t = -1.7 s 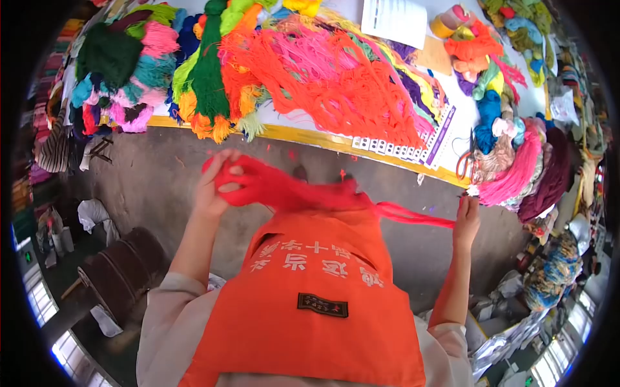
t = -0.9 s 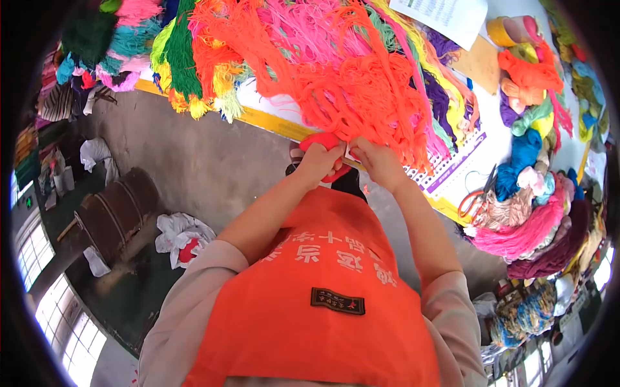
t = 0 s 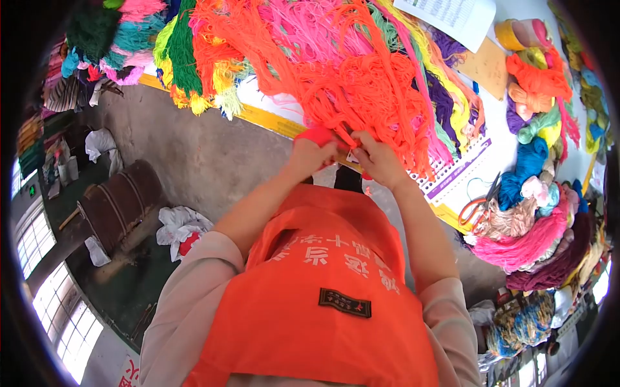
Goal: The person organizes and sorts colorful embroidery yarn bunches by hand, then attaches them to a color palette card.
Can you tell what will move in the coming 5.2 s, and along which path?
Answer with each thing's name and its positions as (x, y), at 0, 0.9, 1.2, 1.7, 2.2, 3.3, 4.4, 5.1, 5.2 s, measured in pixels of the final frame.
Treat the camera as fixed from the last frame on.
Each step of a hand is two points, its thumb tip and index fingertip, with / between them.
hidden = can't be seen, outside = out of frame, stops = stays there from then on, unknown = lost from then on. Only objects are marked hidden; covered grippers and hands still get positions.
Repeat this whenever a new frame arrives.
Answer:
red yarn bunch: (318, 137) (331, 143) (298, 146) (306, 138) (317, 133) (323, 128) (328, 137) stops
white perforated palette card: (399, 168) (401, 176) (402, 178) (396, 175) (391, 171) (386, 168) (397, 173) stops
left hand: (334, 144)/(333, 149) (350, 159)/(357, 156) (262, 118)/(274, 119) (346, 155)/(344, 150) (343, 152)/(343, 146) (348, 153)/(341, 154) (345, 156)/(344, 151) (348, 150)/(348, 142) (348, 151)/(346, 144)
right hand: (356, 151)/(354, 137) (351, 153)/(347, 132) (352, 150)/(351, 133) (347, 156)/(360, 132) (344, 158)/(365, 136) (369, 155)/(363, 157) (361, 161)/(367, 159) (356, 150)/(360, 141) (357, 148)/(362, 139)

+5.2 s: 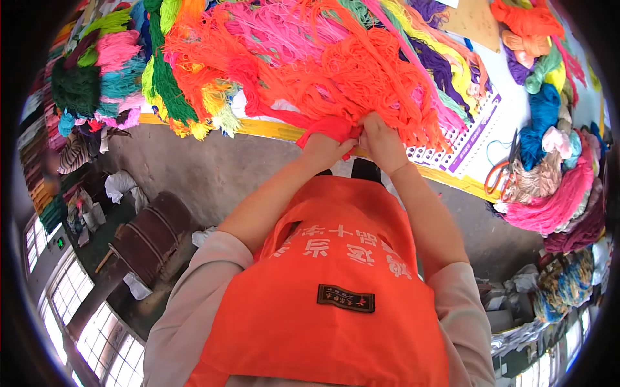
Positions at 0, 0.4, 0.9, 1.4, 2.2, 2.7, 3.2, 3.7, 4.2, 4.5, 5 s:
red yarn bunch: (327, 129) (329, 126) (330, 126) (330, 124) (328, 127) (313, 121) (263, 156) (210, 219) (209, 194) (277, 147) (334, 139)
white perforated palette card: (409, 152) (409, 153) (410, 153) (410, 153) (399, 150) (395, 149) (396, 147) (396, 147) (396, 147) (396, 147) (425, 153)
left hand: (353, 142)/(350, 135) (353, 142)/(352, 134) (351, 142)/(348, 138) (352, 139)/(348, 139) (345, 143)/(342, 145) (334, 139)/(323, 127) (222, 131)/(267, 122) (161, 213)/(203, 242) (149, 153)/(170, 139) (342, 138)/(350, 148) (365, 139)/(365, 150)
right hand: (362, 136)/(365, 126) (363, 137)/(362, 126) (366, 143)/(365, 132) (373, 131)/(377, 120) (372, 148)/(366, 152) (375, 142)/(366, 148) (354, 163)/(350, 167) (256, 221)/(258, 214) (484, 242)/(475, 234) (414, 154)/(417, 151) (378, 144)/(378, 139)

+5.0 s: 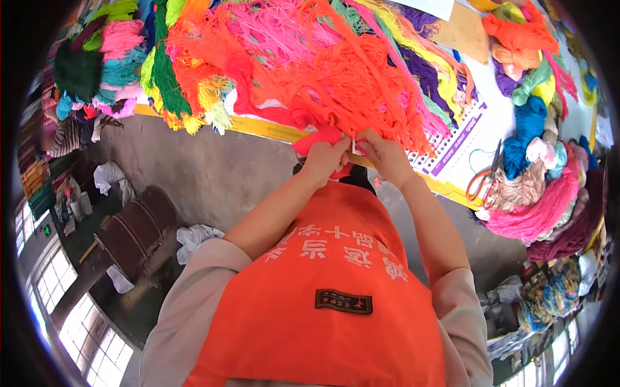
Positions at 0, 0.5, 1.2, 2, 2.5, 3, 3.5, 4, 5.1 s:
red yarn bunch: (320, 139) (323, 138) (325, 140) (301, 126) (334, 139) (333, 145) (316, 139) (339, 142) (330, 138)
left hand: (349, 141)/(349, 151) (351, 144)/(350, 150) (352, 141)/(353, 149) (320, 127)/(320, 133) (357, 144)/(363, 148) (363, 157)/(364, 155) (326, 129)/(333, 125) (349, 164)/(359, 155) (357, 149)/(355, 149)

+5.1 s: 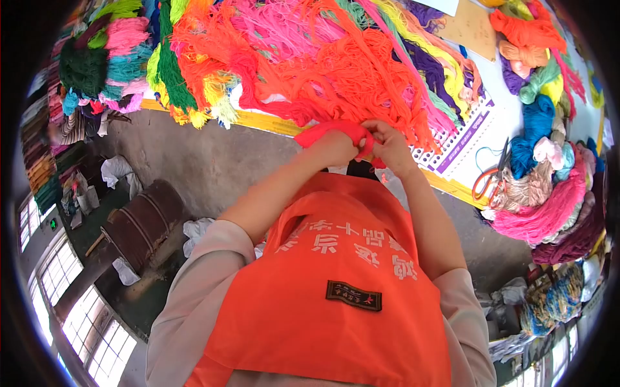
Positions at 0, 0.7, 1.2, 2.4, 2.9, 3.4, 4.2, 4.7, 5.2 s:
red yarn bunch: (334, 133) (267, 111) (319, 128) (305, 123) (329, 124) (337, 124) (338, 119) (332, 118) (328, 121)
white perforated palette card: (415, 155) (411, 155) (402, 153) (397, 151) (395, 151) (406, 153) stops
left hand: (361, 145)/(360, 145) (272, 95)/(278, 96) (350, 146)/(348, 141) (317, 136)/(314, 132) (363, 140)/(351, 148) (353, 142)/(354, 138) (356, 137)/(355, 135) (355, 135)/(350, 136) (347, 136)/(344, 140)
right hand: (362, 137)/(360, 126) (359, 137)/(361, 126) (358, 150)/(371, 137) (380, 144)/(375, 152) (378, 146)/(373, 153) (364, 146)/(367, 136) (366, 137)/(365, 128) (365, 137)/(366, 125) (376, 134)/(379, 128)

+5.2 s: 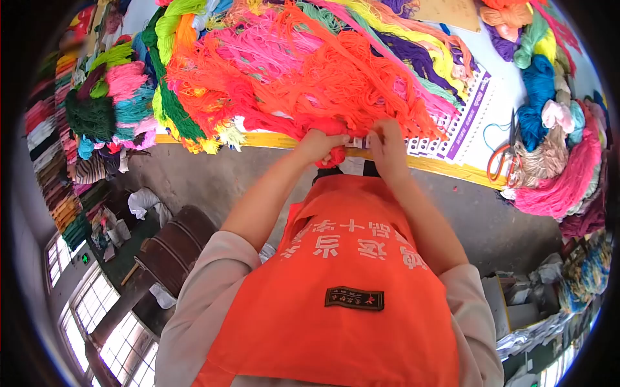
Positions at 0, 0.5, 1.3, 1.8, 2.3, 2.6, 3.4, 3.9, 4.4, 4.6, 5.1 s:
red yarn bunch: (326, 129) (318, 132) (289, 134) (297, 126) (296, 123) (297, 122) (190, 253) (177, 276) (188, 286) (205, 277) (265, 196)
white perforated palette card: (407, 145) (393, 144) (395, 145) (396, 146) (390, 145) stops
left hand: (347, 140)/(346, 144) (334, 150)/(323, 138) (306, 132)/(312, 136) (328, 123)/(329, 126) (328, 121)/(330, 124) (327, 121)/(329, 123) (150, 245)/(198, 207) (155, 283)/(174, 257) (235, 324)/(239, 322) (243, 318)/(249, 306) (194, 179)/(215, 173)
right hand: (373, 133)/(376, 127) (374, 142)/(369, 152) (360, 149)/(368, 148) (367, 140)/(367, 144) (382, 137)/(383, 141) (484, 197)/(481, 200) (234, 255)/(233, 239) (234, 313)/(243, 316) (231, 329)/(237, 321) (266, 321)/(264, 320) (498, 219)/(501, 217)

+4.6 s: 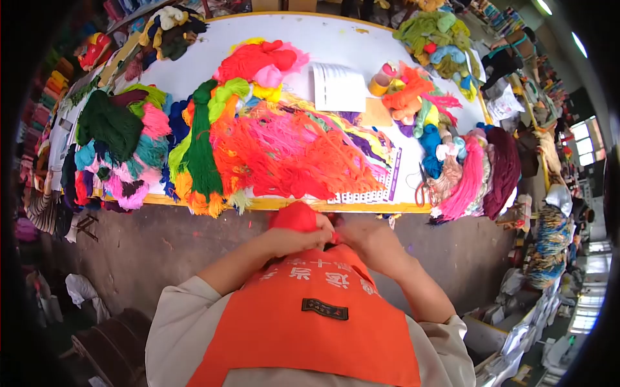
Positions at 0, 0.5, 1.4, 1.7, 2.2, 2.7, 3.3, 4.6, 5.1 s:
red yarn bunch: (295, 219) (304, 204) (329, 195) (327, 195) (328, 194) (318, 196) (320, 194) (262, 157) (263, 141)
white perforated palette card: (356, 197) (356, 197) (376, 187) (376, 186) (377, 188) (377, 188) stops
left hand: (332, 238)/(329, 240) (272, 176)/(285, 177) (343, 191)/(345, 195) (344, 192)/(345, 197) (346, 191)/(348, 196) (323, 193)/(325, 197) (331, 188)/(332, 191) (258, 137)/(247, 130) (224, 112)/(224, 99)
right hand: (348, 239)/(347, 237) (432, 207)/(434, 207) (350, 189)/(348, 187) (350, 190)/(342, 183) (351, 189)/(345, 183) (352, 188)/(346, 185) (351, 190)/(345, 185) (350, 193)/(341, 186) (347, 195)/(343, 183)

